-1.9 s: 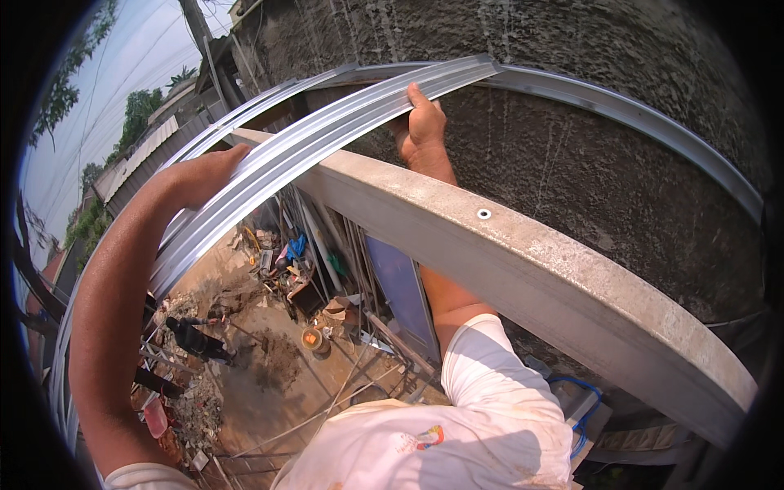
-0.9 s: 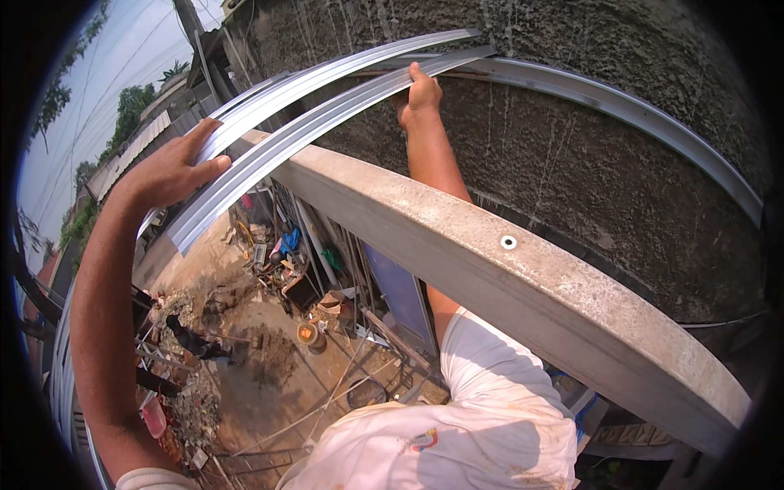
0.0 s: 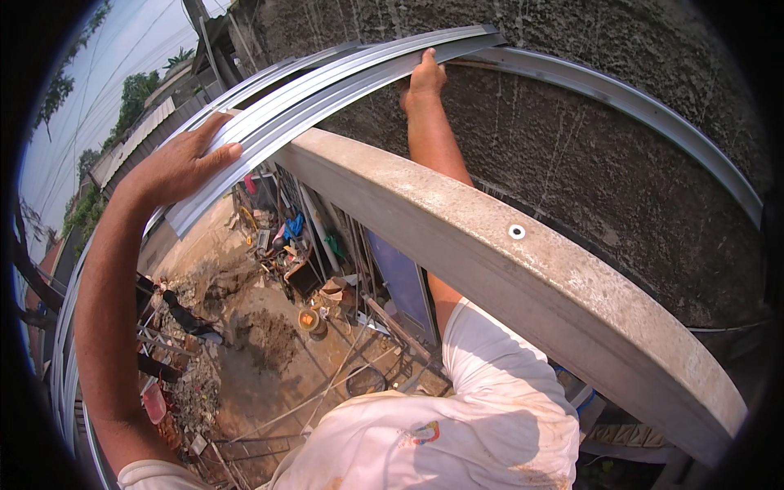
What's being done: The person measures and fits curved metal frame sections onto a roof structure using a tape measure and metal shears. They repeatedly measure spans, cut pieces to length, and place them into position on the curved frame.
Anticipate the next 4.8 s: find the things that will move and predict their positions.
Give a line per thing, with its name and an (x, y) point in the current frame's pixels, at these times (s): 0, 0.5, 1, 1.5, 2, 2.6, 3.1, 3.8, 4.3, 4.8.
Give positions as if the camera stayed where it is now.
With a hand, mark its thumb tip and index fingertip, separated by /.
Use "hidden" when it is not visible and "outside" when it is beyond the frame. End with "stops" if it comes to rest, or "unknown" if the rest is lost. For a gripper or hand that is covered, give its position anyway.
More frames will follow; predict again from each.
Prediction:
long silver metal batten: (251, 120) (249, 131) (249, 137) (255, 137) (256, 146) (260, 149) (264, 151) (177, 246) (137, 282) (128, 307)
left hand: (243, 148)/(220, 118) (252, 153)/(234, 116) (264, 170)/(244, 116) (257, 169)/(235, 129) (216, 191)/(233, 140) (225, 188)/(245, 132) (238, 188)/(253, 133) (229, 216)/(213, 149) (264, 173)/(254, 136) (280, 202)/(268, 152)
right hand: (430, 49)/(429, 50) (438, 44)/(432, 48) (433, 51)/(425, 50) (434, 65)/(425, 57) (436, 45)/(472, 46) (431, 44)/(426, 48) (395, 34)/(396, 34) (352, 69)/(366, 79) (356, 72)/(362, 79) (364, 71)/(361, 72)

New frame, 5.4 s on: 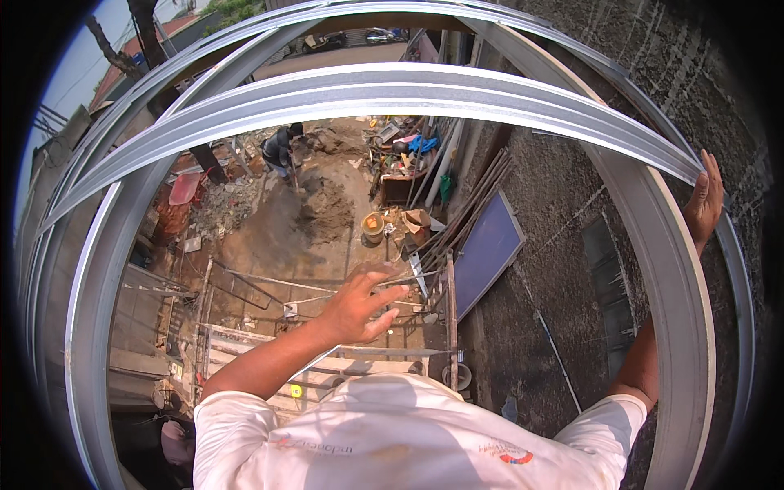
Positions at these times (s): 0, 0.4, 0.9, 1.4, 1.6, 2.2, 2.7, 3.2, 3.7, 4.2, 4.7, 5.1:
long silver metal batten: (270, 103) (315, 177) stops
yellow tape measure: (295, 391) (295, 391) (295, 391) (295, 391) (295, 391) (306, 390) (360, 370) (374, 382) (430, 433) (541, 476) outside outside
left hand: (392, 314)/(405, 290) (330, 344)/(337, 329) (323, 373)/(326, 364) (308, 406)/(299, 400) (308, 410)/(290, 405) (313, 402)/(303, 400) (357, 393)/(361, 378) (374, 371)/(371, 375) (394, 245)/(391, 248) (427, 134)/(456, 124) (449, 165)/(453, 167) (451, 243)/(447, 243)
right hand: (702, 176)/(702, 155) (440, 380)/(450, 385) (386, 464)/(391, 467) (422, 437)/(428, 424) (421, 433)/(432, 421) (411, 430)/(425, 419) (352, 397)/(372, 375) (361, 387)/(381, 367) (415, 439)/(431, 415) (513, 486)/(539, 448) outside outside

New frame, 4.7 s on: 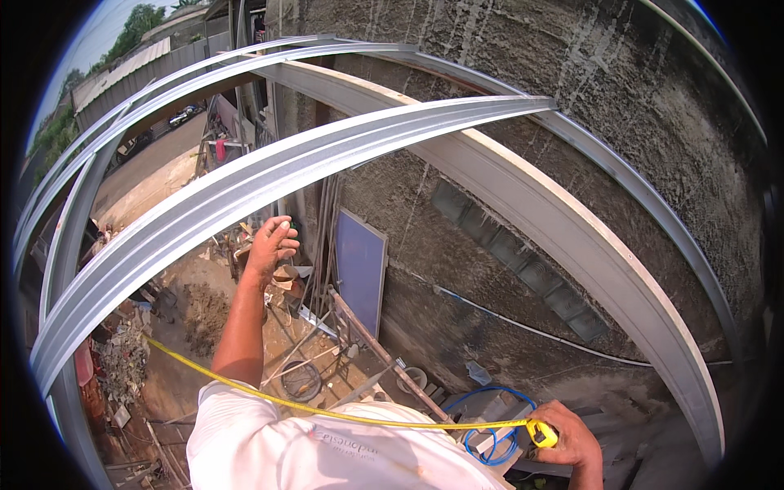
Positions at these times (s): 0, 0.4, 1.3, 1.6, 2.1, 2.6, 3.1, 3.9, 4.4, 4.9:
yellow tape measure: (543, 434) (565, 477) (682, 384) (659, 230) (667, 259) (658, 243) (660, 244) (662, 262) (662, 264) (543, 346)
left hand: (286, 222)/(290, 221) (325, 284)/(322, 285) (328, 52)/(365, 68) (394, 21)/(415, 35) (331, 48)/(334, 51) (317, 51)/(318, 54) (313, 54)/(313, 56) (312, 58)/(311, 57) (311, 18)/(314, 21) outside
right hand: (538, 456)/(532, 419) (553, 480)/(559, 458) (699, 381)/(677, 333) (676, 232)/(642, 195) (678, 290)/(667, 239) (665, 274)/(657, 223) (670, 282)/(663, 229) (667, 299)/(663, 243) (662, 292)/(664, 241) (530, 355)/(552, 299)

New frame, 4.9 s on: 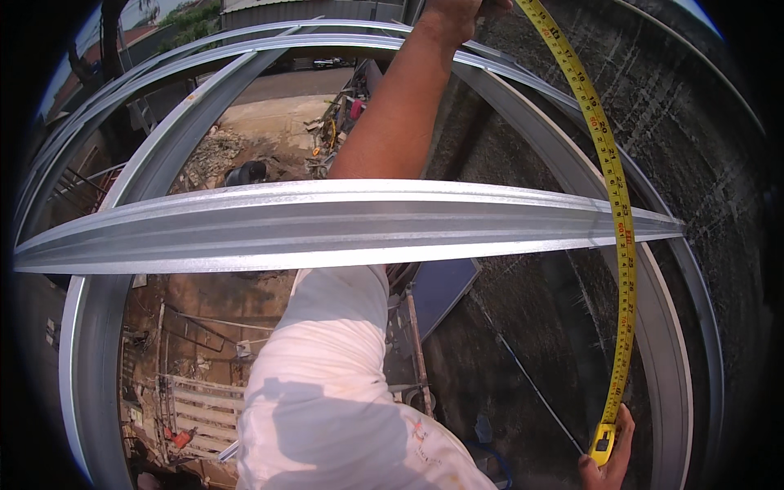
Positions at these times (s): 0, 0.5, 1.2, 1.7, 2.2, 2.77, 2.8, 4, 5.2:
yellow tape measure: (601, 445) (502, 386) (380, 385) (304, 430) (261, 444) (252, 455) (252, 456) hidden hidden
left hand: (566, 0)/(562, 3) (421, 224)/(419, 200) (392, 402)/(376, 363) (317, 431)/(302, 403) (271, 447)/(261, 425) (259, 453)/(254, 431) (259, 456)/(254, 434) unknown
right hand: (590, 448)/(620, 410) (492, 398)/(512, 367) (375, 399)/(369, 366) (326, 408)/(316, 398) (294, 422)/(281, 410) (283, 359)/(282, 376) (283, 356)/(282, 372) (288, 254)/(289, 247) (170, 67)/(181, 37)

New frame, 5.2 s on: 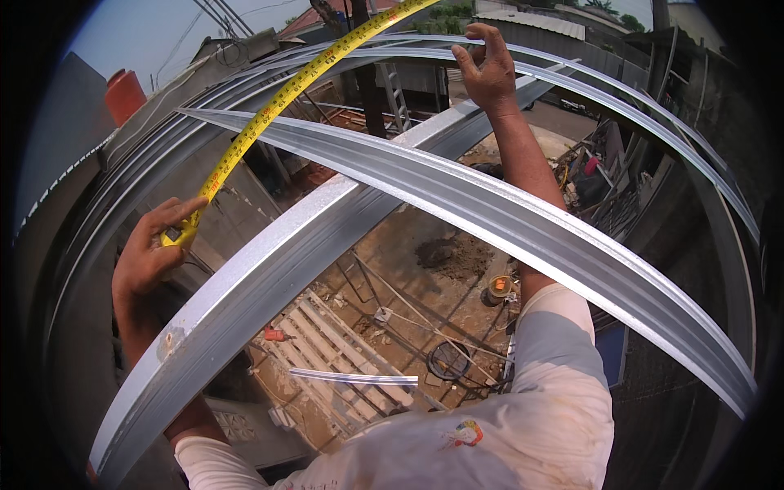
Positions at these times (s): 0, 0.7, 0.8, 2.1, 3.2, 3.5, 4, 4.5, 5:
yellow tape measure: (180, 229) outside outside outside (146, 277) (144, 271) (176, 271) (172, 275) (151, 280)
left hand: (177, 260)/(203, 204) outside/(277, 474) outside/(283, 476) outside/(136, 459) (137, 329)/(199, 226) (144, 315)/(200, 216) (169, 310)/(214, 216) (164, 316)/(219, 219) (142, 309)/(213, 223)
right hand: (459, 52)/(472, 30) (439, 316)/(442, 310) (398, 342)/(397, 333) (501, 126)/(524, 101) (497, 70)/(495, 68) (499, 76)/(498, 72) (509, 80)/(508, 75) stops

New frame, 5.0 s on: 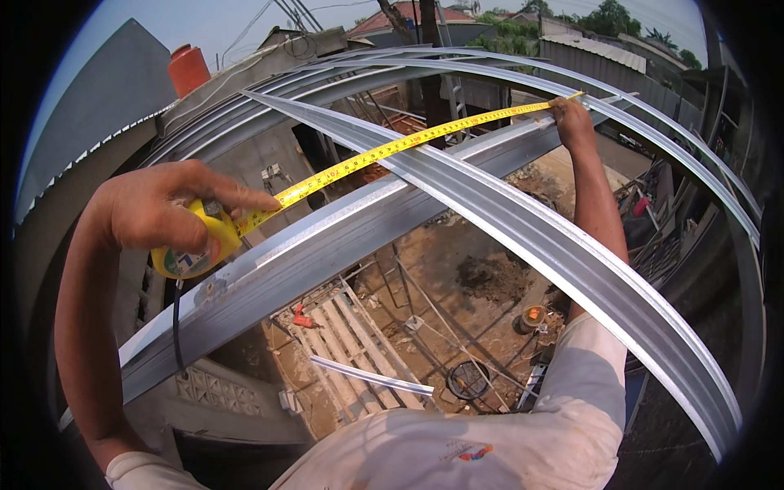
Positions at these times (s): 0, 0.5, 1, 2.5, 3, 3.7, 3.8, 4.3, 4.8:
long silver metal batten: (484, 200) (484, 200) (484, 200) (440, 148) (442, 178) (448, 167) (442, 167) (435, 173) (415, 176)
yellow tape measure: (196, 243) (183, 233) (263, 273) (349, 377) (342, 309) (337, 180) (341, 174) (371, 145) (372, 145)
left hand: (189, 259)/(265, 203) (180, 247)/(259, 198) (242, 320)/(272, 217) (353, 387)/(356, 360) (347, 344)/(347, 315) (348, 187)/(316, 141) (352, 181)/(321, 134) (381, 149)/(355, 107) (383, 152)/(354, 108)
right hand: (556, 108)/(553, 103) (556, 105)/(552, 100) (595, 50)/(593, 35) (704, 300)/(696, 251) (659, 275)/(653, 237) (640, 255)/(634, 222) (639, 255)/(633, 222) (641, 268)/(631, 232) (646, 278)/(634, 240)

